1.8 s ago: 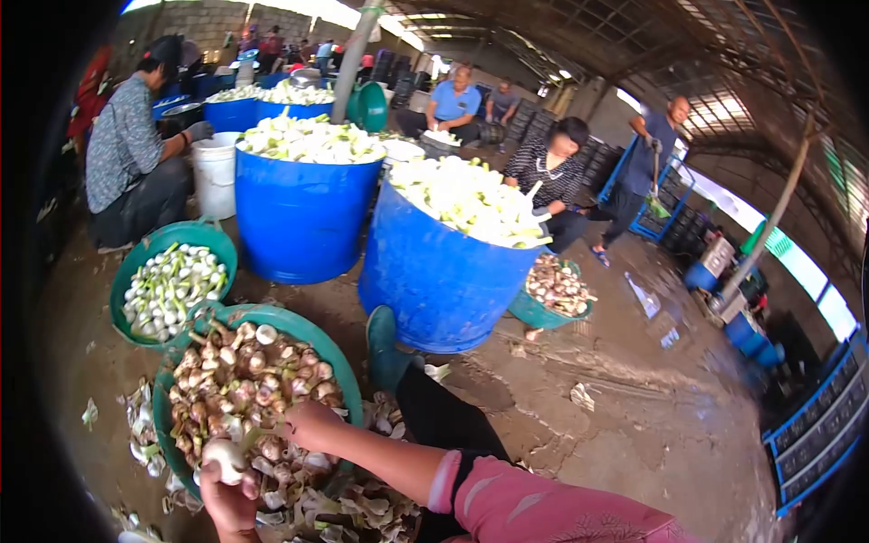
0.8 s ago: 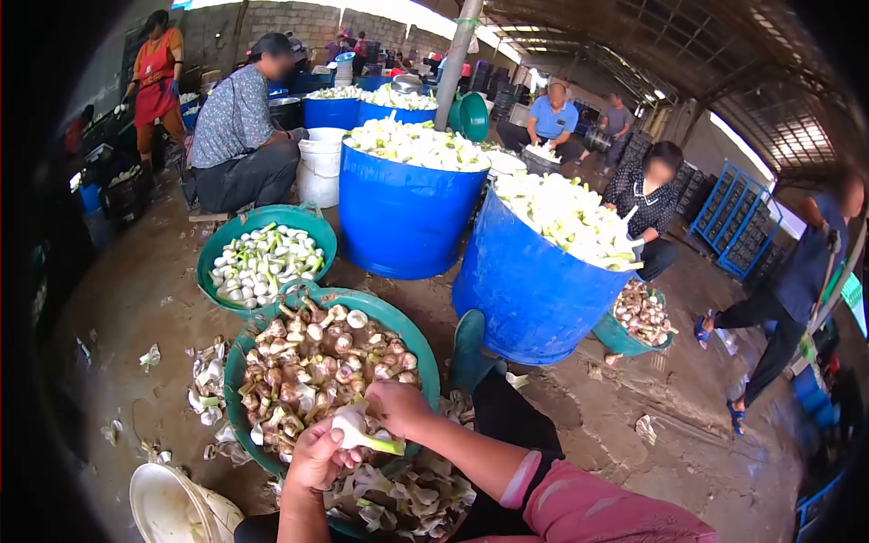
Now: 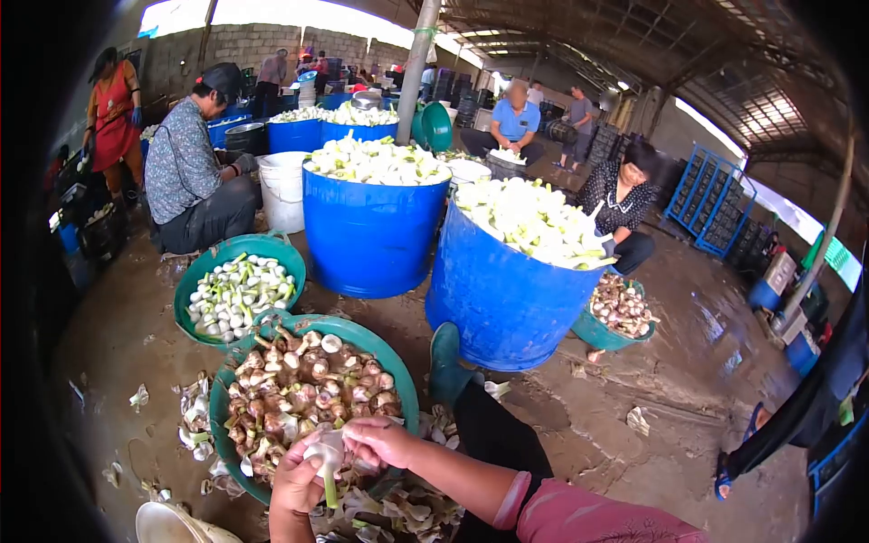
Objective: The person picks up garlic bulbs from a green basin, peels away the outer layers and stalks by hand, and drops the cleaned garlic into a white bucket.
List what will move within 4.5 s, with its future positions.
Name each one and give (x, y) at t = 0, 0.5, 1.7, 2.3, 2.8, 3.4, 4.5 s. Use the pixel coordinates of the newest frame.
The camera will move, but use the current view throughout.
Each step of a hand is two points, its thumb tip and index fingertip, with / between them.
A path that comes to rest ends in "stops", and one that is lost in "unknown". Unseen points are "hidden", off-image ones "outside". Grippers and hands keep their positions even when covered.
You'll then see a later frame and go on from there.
large garlic bulb with thick stalk: hidden hidden hidden hidden (284, 414) (273, 428) (296, 437)
small peeling knife: hidden hidden hidden hidden (337, 406) (305, 425) (347, 413)
left hand: (318, 458)/(319, 433) (283, 438)/(295, 436) (217, 453)/(216, 446) (268, 425)/(269, 420) (280, 424)/(273, 409) (284, 438)/(253, 417) (287, 443)/(278, 417)
right hand: (347, 426)/(351, 444) (337, 429)/(341, 438) (264, 442)/(260, 437) (320, 440)/(324, 431) (310, 421)/(298, 405) (296, 424)/(307, 425) (318, 422)/(320, 426)

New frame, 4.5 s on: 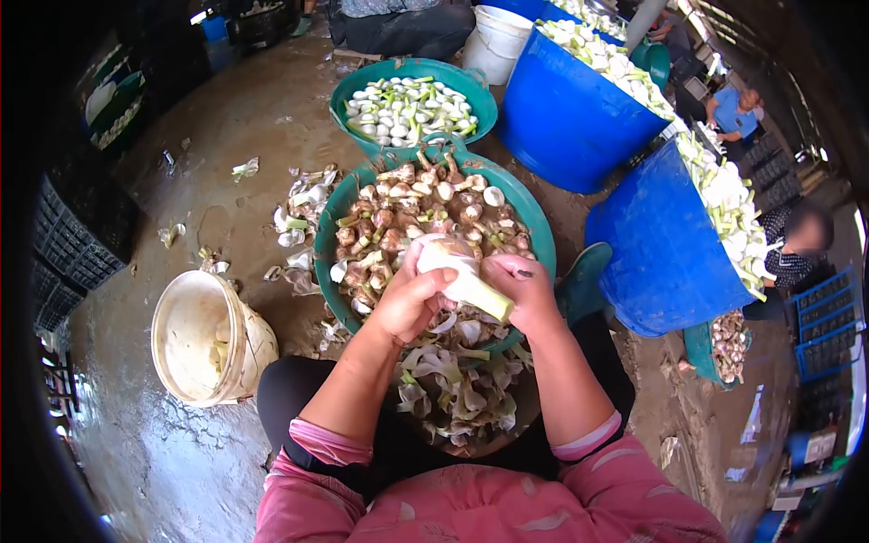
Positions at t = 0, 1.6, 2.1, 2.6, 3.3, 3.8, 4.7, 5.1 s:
large garlic bulb with thick stalk: (452, 269) (458, 271) (498, 306) (455, 281) (482, 173) hidden hidden hidden
garlic bulb with short stalk: hidden hidden hidden hidden hidden hidden (501, 236) (471, 258)
left hand: (451, 272)/(446, 238) (435, 249)/(457, 247) (461, 273)/(489, 279) (423, 262)/(456, 270) (423, 245)/(434, 249) (451, 250)/(456, 254) (450, 249)/(460, 254) (467, 258)/(470, 255)
right hand: (484, 266)/(480, 270) (489, 293)/(489, 303) (543, 302)/(523, 300) (456, 266)/(459, 249) (506, 160)/(492, 160) (534, 153)/(537, 161) (520, 231)/(518, 232) (501, 257)/(498, 249)

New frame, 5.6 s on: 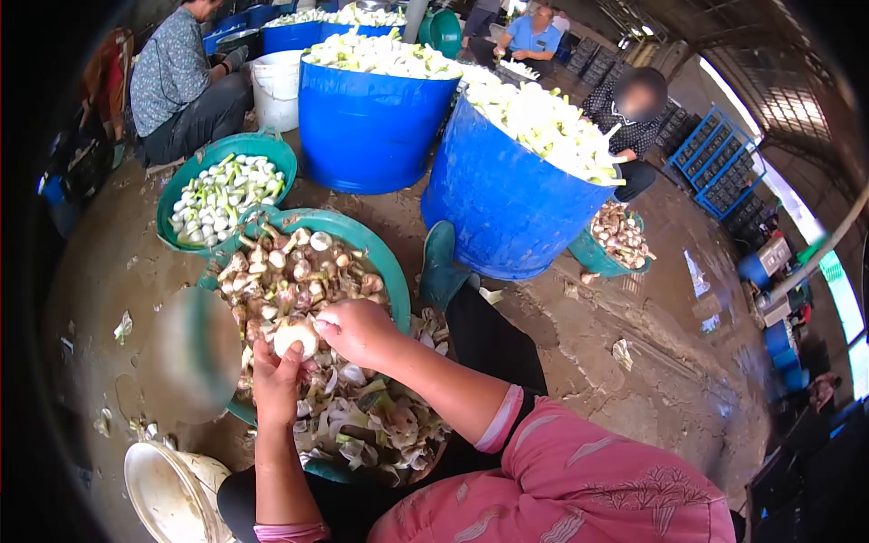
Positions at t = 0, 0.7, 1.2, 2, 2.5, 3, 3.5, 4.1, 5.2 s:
garlic bulb with short stalk: (295, 339) (311, 345) (289, 346) (290, 346) (317, 353) hidden hidden hidden hidden
garlic bulb with thin stalk: hidden hidden hidden hidden hidden hidden hidden (296, 274) (277, 343)
left hand: (297, 342)/(288, 336) (315, 348)/(296, 338) (266, 341)/(287, 329) (313, 359)/(296, 333) (288, 339)/(318, 335) (334, 349)/(340, 346) (267, 340)/(276, 335) (298, 329)/(296, 323) (285, 351)/(265, 335)
right hand: (320, 328)/(326, 328) (337, 333)/(347, 337) (314, 345)/(306, 337) (317, 328)/(316, 318) (331, 352)/(329, 327) (506, 152)/(492, 157) (350, 306)/(352, 309) (309, 303)/(315, 308) (305, 341)/(308, 339)

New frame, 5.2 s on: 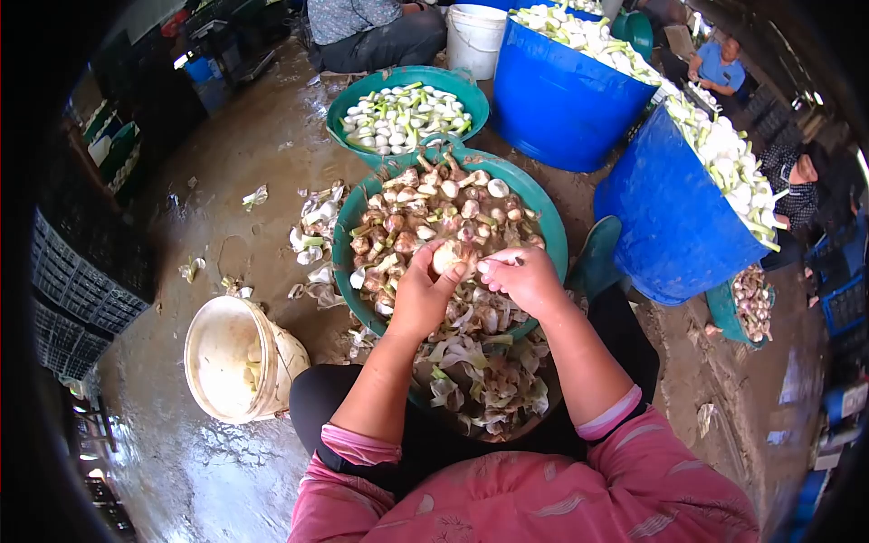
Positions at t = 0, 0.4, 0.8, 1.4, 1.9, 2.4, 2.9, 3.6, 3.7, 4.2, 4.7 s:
garlic bulb with thin stalk: (452, 258) (456, 263) (446, 258) (441, 274) (441, 278) (465, 291) (442, 266) (436, 276) (446, 280) (458, 298) (482, 283)
left hand: (460, 267)/(441, 246) (469, 267)/(449, 246) (459, 263)/(440, 249) (443, 263)/(435, 252) (423, 261)/(449, 275) (469, 289)/(473, 293) (466, 269)/(458, 232) (438, 248)/(460, 248) (443, 253)/(456, 261) (466, 282)/(467, 280) (493, 287)/(488, 269)
right hand: (483, 267)/(483, 267) (490, 269)/(491, 273) (484, 265)/(483, 267) (493, 264)/(495, 268) (494, 280)/(491, 289) (507, 271)/(501, 268) (484, 278)/(479, 311) (500, 295)/(507, 294) (501, 268)/(497, 263) (485, 297)/(491, 297) (532, 258)/(522, 252)

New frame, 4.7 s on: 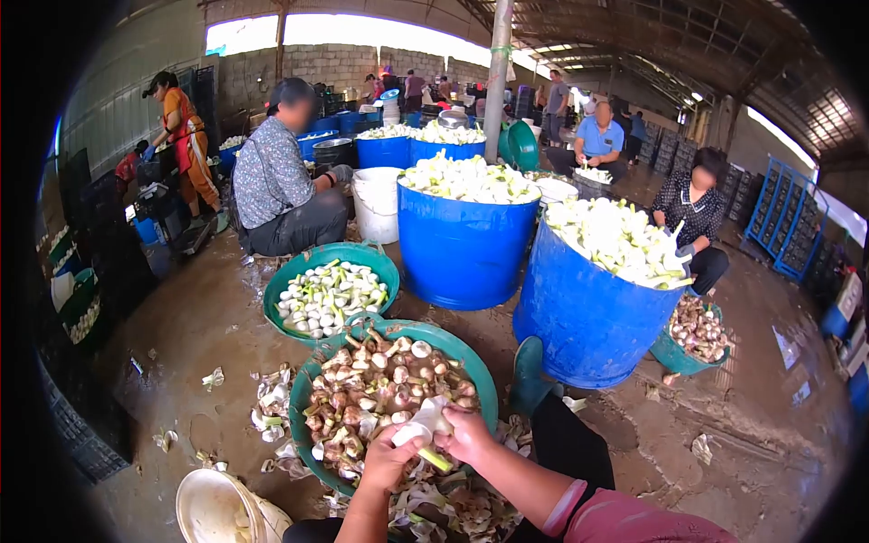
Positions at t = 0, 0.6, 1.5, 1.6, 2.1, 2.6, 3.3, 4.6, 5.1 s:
garlic bulb with thin stalk: (414, 437) (393, 434) (386, 444) (380, 444) (351, 421) hidden hidden hidden hidden
left hand: (414, 441)/(410, 427) (395, 434)/(392, 420) (361, 430)/(404, 418) (355, 428)/(401, 419) (343, 422)/(346, 419) (320, 432)/(337, 431) (402, 450)/(400, 445) unknown
right hand: (446, 408)/(436, 406) (418, 431)/(417, 425) (451, 383)/(446, 388) (438, 413)/(442, 415) (376, 445)/(377, 445) (311, 431)/(311, 422) (426, 481)/(422, 479) (767, 460)/(807, 395) (552, 424)/(463, 452)

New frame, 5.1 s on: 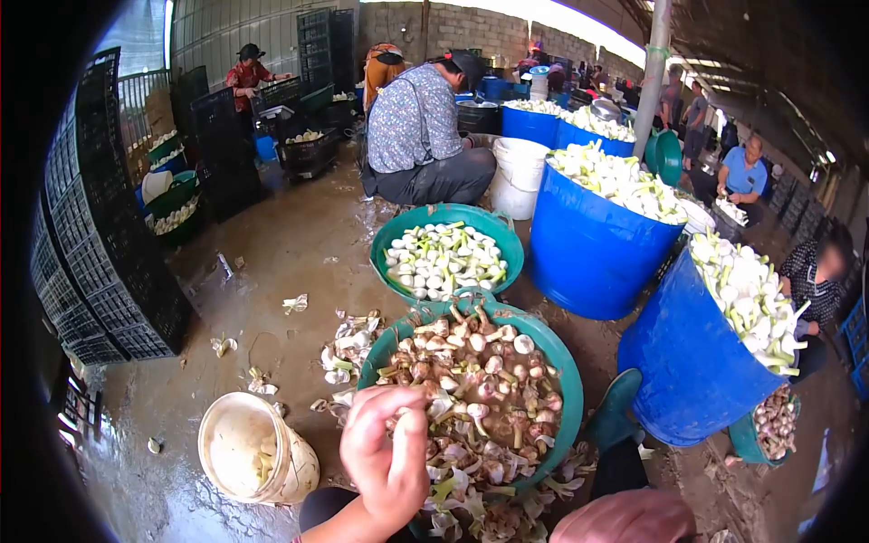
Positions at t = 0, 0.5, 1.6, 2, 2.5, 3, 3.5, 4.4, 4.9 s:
left hand: (419, 419)/(420, 403) (440, 403)/(448, 402) (430, 402)/(438, 402) (405, 382)/(418, 383) (423, 377)/(434, 378) (427, 381)/(434, 384) (423, 386)/(431, 388) (437, 396)/(446, 398) (450, 397)/(458, 401)
right hand: outside outside (473, 474)/(470, 470) (492, 510)/(491, 511) (473, 463)/(468, 449) (441, 469)/(447, 451) (487, 456)/(492, 456) (506, 466)/(512, 462) (487, 469)/(492, 460)

